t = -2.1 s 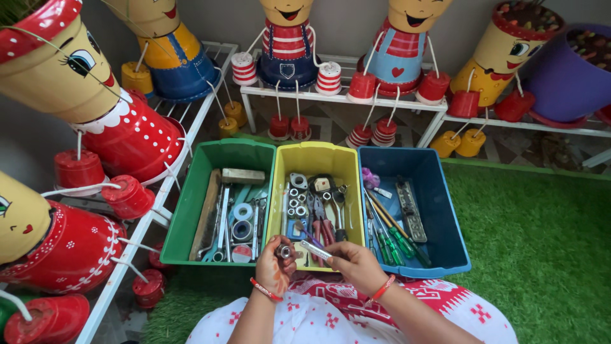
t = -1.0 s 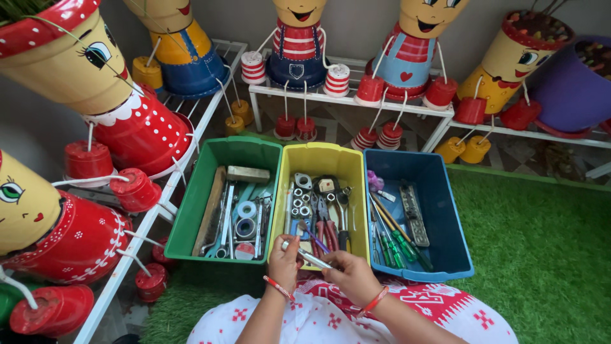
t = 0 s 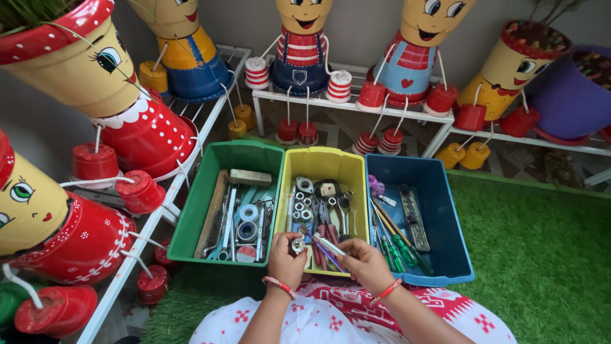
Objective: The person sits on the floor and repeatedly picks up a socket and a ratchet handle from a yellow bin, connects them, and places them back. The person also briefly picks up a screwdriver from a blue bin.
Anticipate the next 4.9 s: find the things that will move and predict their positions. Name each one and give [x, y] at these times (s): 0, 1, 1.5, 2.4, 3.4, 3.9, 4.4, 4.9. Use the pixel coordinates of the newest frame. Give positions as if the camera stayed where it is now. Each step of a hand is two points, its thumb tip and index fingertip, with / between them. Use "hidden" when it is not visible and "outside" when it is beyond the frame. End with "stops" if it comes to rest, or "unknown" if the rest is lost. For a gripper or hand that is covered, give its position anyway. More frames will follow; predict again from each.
chrome socket extension bar: [329, 246] [321, 263] [323, 267] [326, 246] [326, 209] [325, 196] [328, 185] [326, 241]
left hand: [305, 249]/[298, 239] [302, 240]/[300, 247] [303, 242]/[301, 247] [318, 247]/[327, 245] [293, 232]/[295, 229] [296, 234]/[299, 230] [294, 234]/[297, 232] [293, 241]/[298, 242]
right hand: [339, 258]/[338, 251] [327, 273]/[325, 261] [328, 268]/[325, 269] [324, 261]/[326, 252] [332, 214]/[336, 209] [331, 206]/[332, 197] [333, 196]/[334, 187] [326, 257]/[328, 251]

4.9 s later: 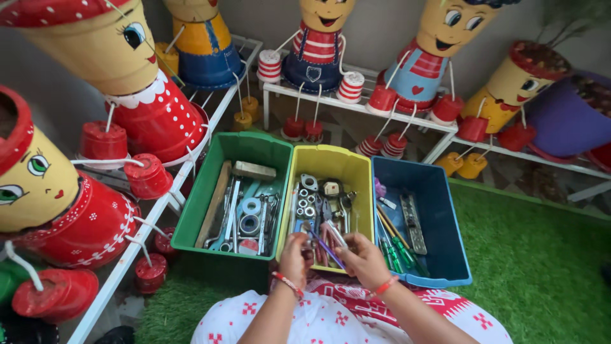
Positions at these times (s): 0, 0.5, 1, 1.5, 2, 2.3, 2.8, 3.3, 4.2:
chrome socket extension bar: [336, 236] [329, 263] [325, 261] [327, 266] [324, 268] [317, 262] [305, 265] [309, 267] [313, 263]
left hand: [303, 234]/[306, 236] [302, 232]/[305, 239] [309, 236]/[308, 241] [311, 240]/[310, 246] [311, 241]/[308, 245] [297, 233]/[294, 227] [280, 234]/[280, 237] [287, 233]/[288, 236] [292, 229]/[289, 224]
right hand: [336, 251]/[338, 246] [335, 275]/[333, 260] [335, 273]/[332, 260] [334, 277]/[333, 265] [330, 279]/[332, 267] [327, 276]/[329, 264] [315, 283]/[319, 271] [314, 281]/[312, 274] [320, 275]/[315, 263]

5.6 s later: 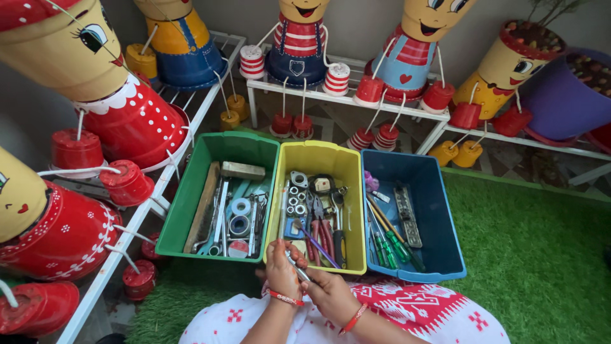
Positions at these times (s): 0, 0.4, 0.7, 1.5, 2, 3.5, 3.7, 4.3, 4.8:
short chrome socket: [288, 254] [281, 250] [304, 266] [261, 244] [270, 243] [273, 244] [267, 243] [312, 252] [300, 253]
chrome socket extension bar: [301, 273] [300, 267] [298, 269] [293, 273] [296, 272] [299, 271] [297, 266] [329, 267] [315, 265]
left hand: [278, 240]/[285, 245] [292, 244]/[292, 243] [321, 263]/[313, 261] [272, 230]/[270, 237] [282, 232]/[278, 237] [284, 232]/[283, 238] [274, 230]/[277, 236] [325, 253]/[318, 251] [312, 247]/[307, 250]
right hand: [305, 286]/[299, 273] [306, 280]/[304, 266] [308, 280]/[303, 275] [338, 214]/[334, 208] [329, 207]/[327, 204] [331, 209]/[325, 195] [320, 207]/[323, 202] [325, 268]/[320, 270] [314, 269]/[311, 268]

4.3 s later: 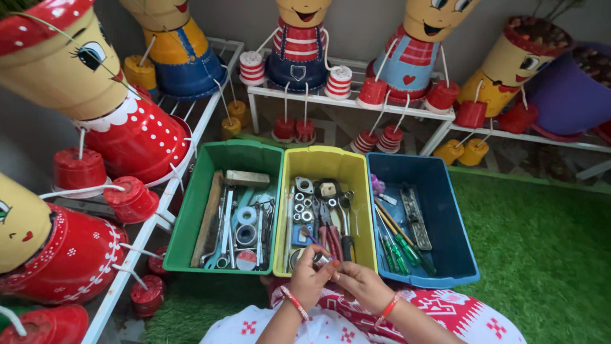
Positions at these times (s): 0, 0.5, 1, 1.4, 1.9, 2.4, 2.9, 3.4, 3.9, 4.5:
short chrome socket: [320, 260] [308, 261] [270, 254] [305, 262] [320, 267] hidden hidden hidden hidden hidden
chrome socket extension bar: [338, 274] [324, 272] [329, 269] [329, 277] [335, 259] [336, 206] hidden hidden hidden hidden
left hand: [334, 261]/[326, 258] [320, 255]/[315, 258] [280, 248]/[279, 248] [318, 258]/[319, 259] [310, 249]/[319, 253] [296, 237]/[300, 237] [287, 238]/[292, 236] stops
right hand: [334, 276]/[328, 277] [323, 277]/[320, 276] [329, 278]/[328, 277] [332, 289]/[325, 273] [322, 275]/[327, 260] [332, 220]/[339, 213] [339, 207]/[338, 207] [336, 208]/[333, 206] [337, 208]/[337, 210] [341, 193]/[341, 192]

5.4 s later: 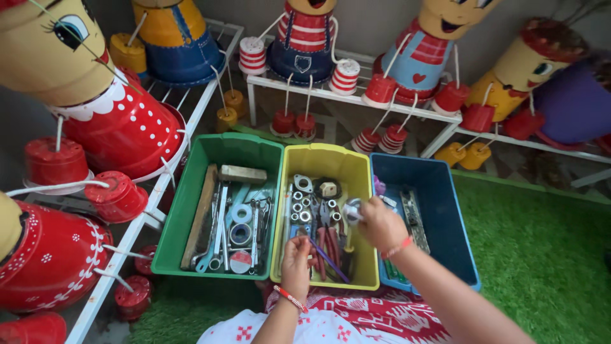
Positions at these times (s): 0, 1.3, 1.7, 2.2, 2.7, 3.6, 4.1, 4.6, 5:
short chrome socket: hidden [322, 267] [326, 273] [325, 270] [329, 270] [271, 227] [277, 222] stops
chrome socket extension bar: hidden [400, 268] [401, 273] [395, 270] [395, 271] [369, 231] [363, 227] [358, 222] [353, 219]
ratchet handle with black and yellow grip: [351, 229] [362, 258] [365, 260] [361, 259] [365, 260] [311, 251] [290, 238] [302, 239] [306, 238]
left hand: [305, 240]/[308, 239] [314, 264]/[314, 251] [319, 270]/[319, 257] [321, 265]/[316, 255] [324, 265]/[318, 255] [258, 227]/[264, 231] [265, 224]/[266, 226] stops
right hand: [362, 223]/[363, 214] [364, 289]/[363, 266] [368, 303]/[362, 270] [358, 293]/[358, 269] [355, 290]/[354, 272] [354, 228]/[353, 224] [331, 231]/[350, 217] [337, 229]/[343, 228] [315, 221]/[311, 218]

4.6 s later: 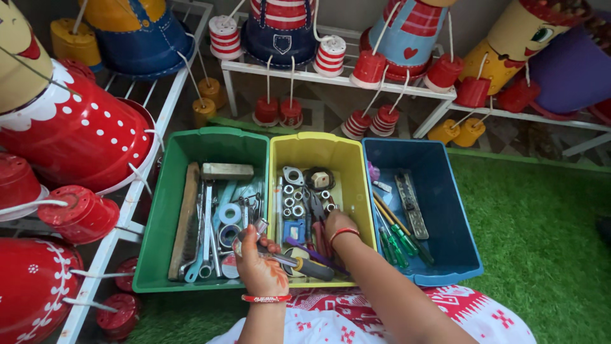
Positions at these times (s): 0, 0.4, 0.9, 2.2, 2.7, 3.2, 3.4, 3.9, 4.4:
short chrome socket: [261, 226] [262, 227] [266, 229] [275, 246] [261, 238] [255, 236] [257, 236] [236, 244] [256, 258]
ratchet handle with black and yellow grip: [287, 261] [289, 261] [290, 263] [294, 267] [286, 264] [286, 263] [286, 263] [268, 260] [264, 258]
left hand: [247, 229]/[251, 233] [248, 229]/[251, 232] [252, 232]/[256, 233] [256, 247]/[262, 240] [239, 242]/[250, 237] [233, 243]/[246, 238] [235, 243]/[247, 237] [213, 253]/[224, 245] [244, 269]/[233, 253]
right hand: [327, 220]/[333, 218] [303, 215]/[298, 212] [295, 218]/[292, 208] [345, 225]/[350, 217] [299, 217]/[300, 207] [291, 219]/[286, 213] [287, 218]/[284, 215] [344, 223]/[341, 222] [335, 277]/[328, 272]

